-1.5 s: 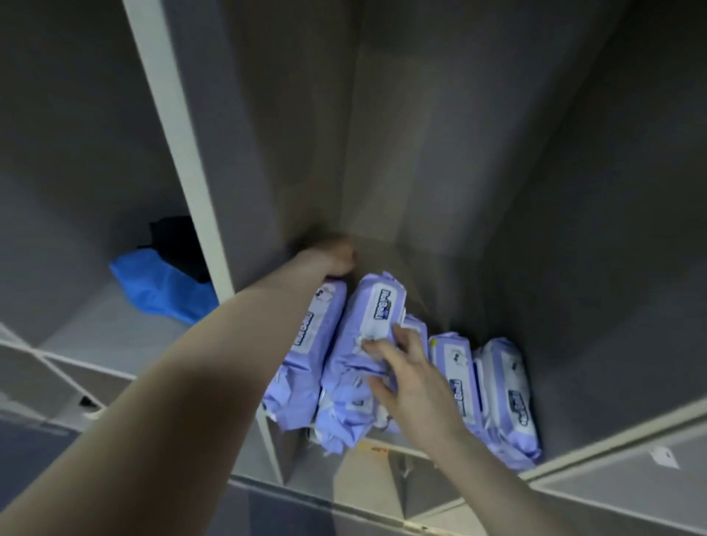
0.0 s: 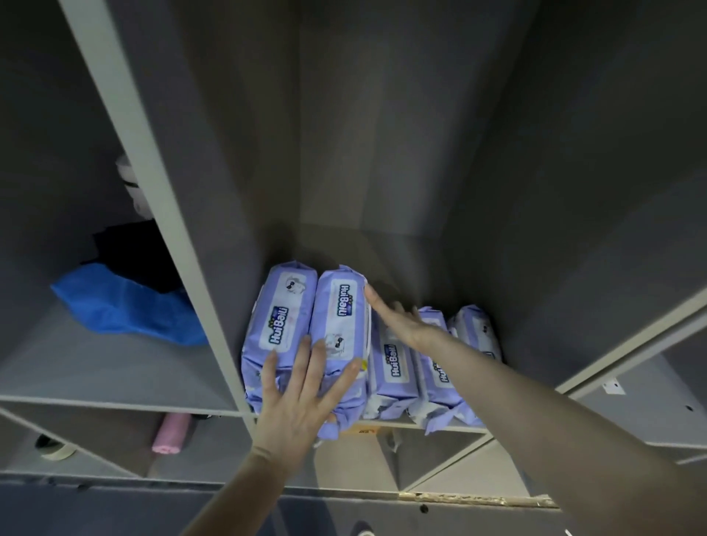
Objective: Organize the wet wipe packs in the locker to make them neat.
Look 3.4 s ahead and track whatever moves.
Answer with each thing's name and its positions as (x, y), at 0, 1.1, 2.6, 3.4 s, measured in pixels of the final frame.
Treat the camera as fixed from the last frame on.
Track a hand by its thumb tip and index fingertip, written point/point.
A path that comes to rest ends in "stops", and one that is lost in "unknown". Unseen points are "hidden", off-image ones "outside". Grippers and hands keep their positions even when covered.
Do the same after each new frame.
purple wet wipe pack: (436, 368) (436, 368) (442, 367) (442, 383)
left hand: (313, 388)/(347, 351) (391, 415)/(394, 391) (467, 442)/(448, 386) (298, 400)/(323, 332)
right hand: (364, 287)/(377, 292) (408, 337)/(400, 313) (446, 336)/(441, 319) (347, 295)/(357, 294)

